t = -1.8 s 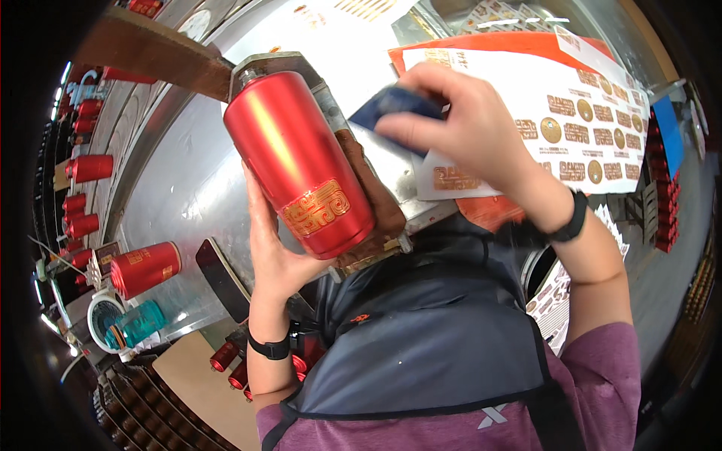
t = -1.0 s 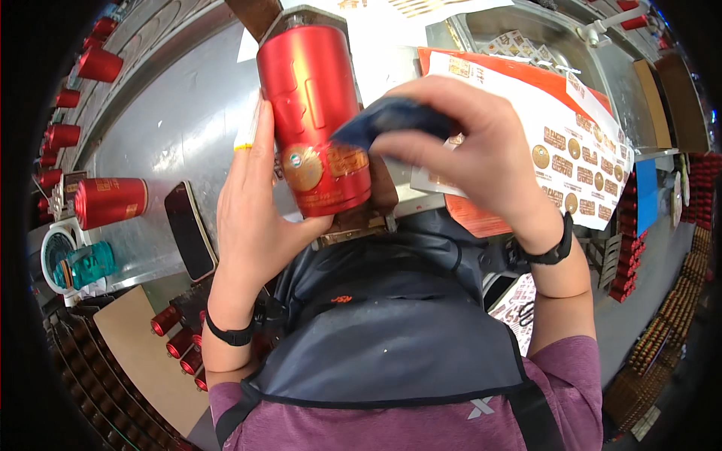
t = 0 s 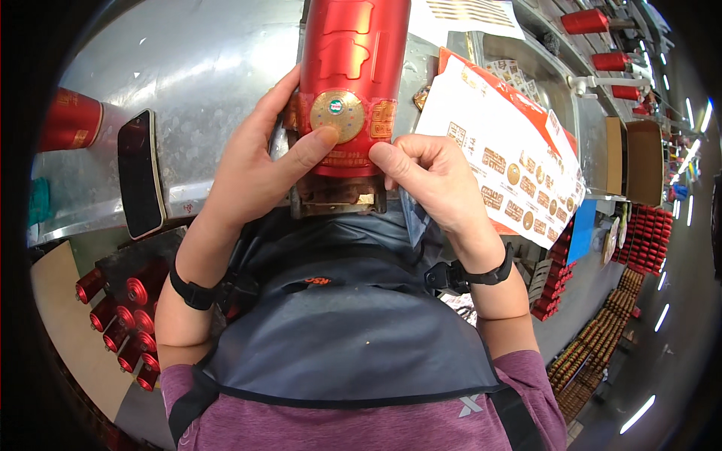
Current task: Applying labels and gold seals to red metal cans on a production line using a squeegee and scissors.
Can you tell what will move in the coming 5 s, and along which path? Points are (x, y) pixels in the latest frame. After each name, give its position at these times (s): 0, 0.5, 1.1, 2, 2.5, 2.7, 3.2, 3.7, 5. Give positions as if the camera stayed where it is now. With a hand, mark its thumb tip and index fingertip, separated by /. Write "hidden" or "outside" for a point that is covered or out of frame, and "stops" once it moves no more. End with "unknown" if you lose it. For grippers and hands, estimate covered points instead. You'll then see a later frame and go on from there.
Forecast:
dark blue squeegee: (413, 216) (419, 212) (458, 166) (464, 158) (455, 149) (441, 198) (418, 202) (419, 171) (435, 46)
left hand: (330, 136)/(305, 72) (328, 150)/(301, 70) (330, 174)/(305, 61) (331, 145)/(302, 70) (322, 105)/(302, 55) (325, 124)/(313, 74) (324, 105)/(308, 67) (339, 125)/(327, 75) (328, 146)/(307, 86)
right hand: (371, 152)/(388, 186) (374, 154)/(393, 184) (471, 110)/(435, 153) (498, 117)/(457, 129) (477, 119)/(454, 103) (442, 135)/(418, 109) (392, 146)/(373, 119) (373, 130)/(403, 74) (443, 32)/outside

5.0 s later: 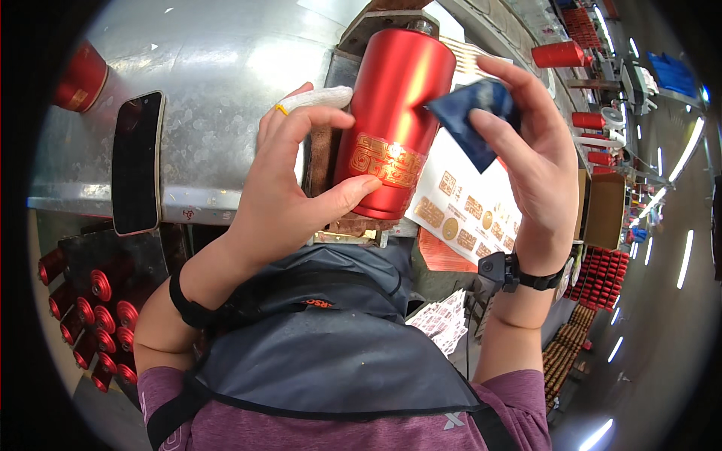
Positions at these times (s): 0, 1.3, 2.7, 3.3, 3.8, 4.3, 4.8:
dark blue squeegee: (472, 118) (407, 82) (403, 79) (423, 82) stops
left hand: (352, 182)/(346, 120) (360, 163)/(344, 157) (375, 163)/(352, 97) (374, 144)/(354, 88) (381, 156)/(350, 89) (398, 188)/(352, 87) (386, 163)/(350, 85)
right hand: (485, 111)/(481, 71) (420, 59)/(408, 37) (420, 59)/(412, 37) (445, 62)/(432, 34) (448, 63)/(437, 34) stops

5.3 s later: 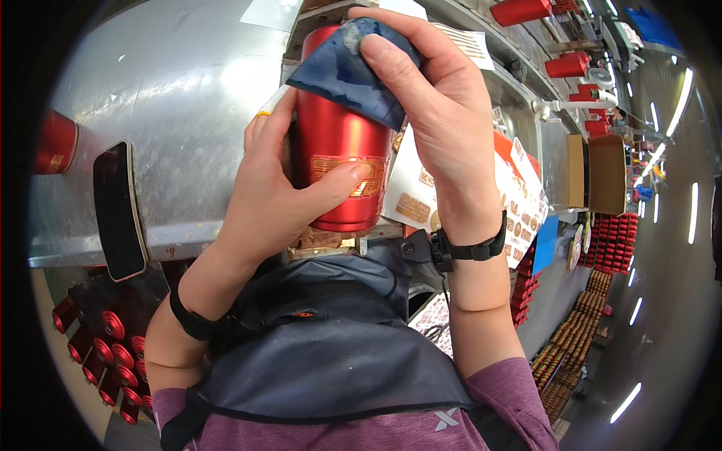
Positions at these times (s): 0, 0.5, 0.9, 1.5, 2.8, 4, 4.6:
dark blue squeegee: (352, 71) (345, 69) (347, 70) (345, 68) (344, 66) (397, 104) (441, 149)
left hand: (340, 172)/(296, 92) (367, 158)/(314, 79) (368, 167)/(323, 87) (366, 165)/(321, 88) (356, 151)/(316, 84) (344, 171)/(300, 88) (341, 174)/(295, 87)
right hand: (370, 49)/(358, 25) (358, 48)/(353, 28) (362, 47)/(359, 25) (359, 45)/(354, 24) (363, 47)/(356, 26) (411, 89)/(402, 50) (461, 130)/(454, 95)

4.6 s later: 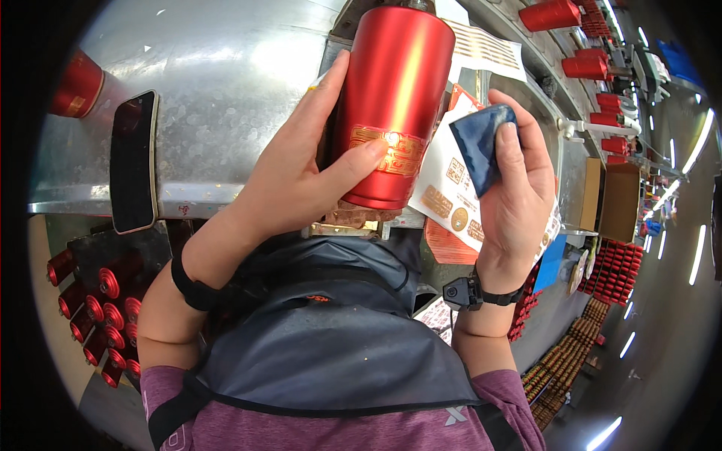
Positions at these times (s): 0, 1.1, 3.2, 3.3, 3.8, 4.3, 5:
dark blue squeegee: (479, 143) (392, 202) (395, 232) (402, 232) (406, 231) (383, 217) (473, 103)
left hand: (380, 152)/(342, 61) (385, 195)/(378, 60) (361, 199)/(349, 58) (360, 194)/(350, 55) (361, 195)/(346, 61) (366, 193)/(349, 59) (370, 199)/(353, 58)
right hand: (502, 127)/(497, 94) (433, 203)/(419, 163) (419, 245)/(412, 219) (418, 252)/(412, 223) (417, 259)/(403, 226) (409, 257)/(394, 217) (446, 123)/(456, 93)

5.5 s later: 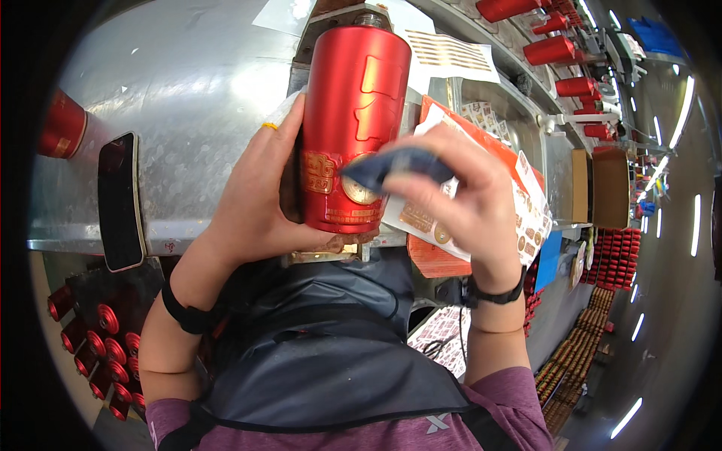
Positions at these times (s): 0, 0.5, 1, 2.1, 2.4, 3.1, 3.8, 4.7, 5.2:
dark blue squeegee: (395, 169) (393, 242) (403, 238) (367, 195) (362, 183) (431, 171) (406, 226) (365, 186) (377, 168)
left hand: (335, 226)/(308, 92) (326, 218)/(308, 94) (318, 215)/(321, 106) (347, 224)/(324, 94) (348, 221)/(329, 97) (329, 228)/(307, 102) (333, 222)/(327, 103) (343, 216)/(312, 93) (335, 226)/(310, 98)
right hand: (404, 181)/(404, 144) (416, 243)/(398, 225) (414, 248)/(399, 235) (395, 226)/(373, 192) (396, 215)/(374, 182) (414, 172)/(425, 156) (408, 233)/(403, 204) (401, 191)/(377, 164) (401, 154)/(392, 133)

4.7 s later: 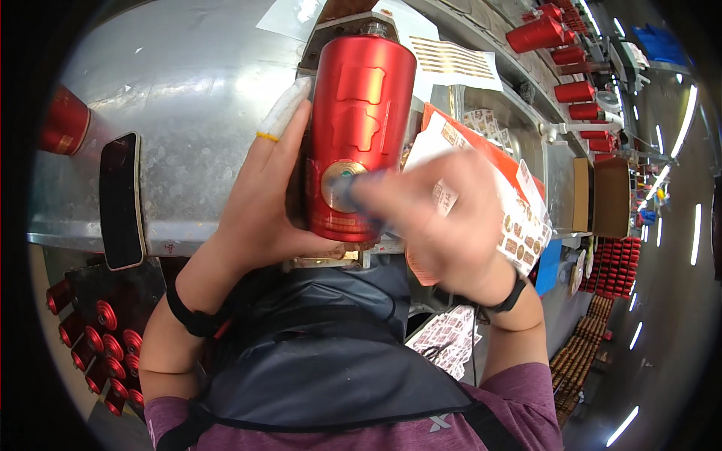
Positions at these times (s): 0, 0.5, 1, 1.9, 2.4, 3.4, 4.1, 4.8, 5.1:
red metal bottle: (358, 135) (358, 135) (362, 131) (343, 139) (344, 144) (344, 144) (349, 137) stops
dark blue squeegee: (363, 196) (376, 178) (426, 41) (349, 21) (339, 18) (511, 107) (525, 146) (473, 139) (467, 119)
gold character decal: hidden hidden (342, 33) (321, 29) (383, 44) (480, 87) (475, 103) (393, 112) (387, 116)
left hand: (342, 223)/(313, 101) (333, 232)/(312, 105) (308, 244)/(295, 130) (283, 222)/(268, 164) (282, 221)/(274, 161) (246, 183)/(247, 141) (367, 145)/(325, 64) (379, 146)/(314, 43) (373, 149)/(322, 38)
right hand: (400, 202)/(376, 175) (400, 164)/(392, 143) (425, 13)/(411, 25) (317, 24)/(311, 10) (292, 14)/outside (490, 86)/(489, 85) (489, 119)/(498, 110) (403, 99)/(421, 76) (398, 92)/(405, 83)

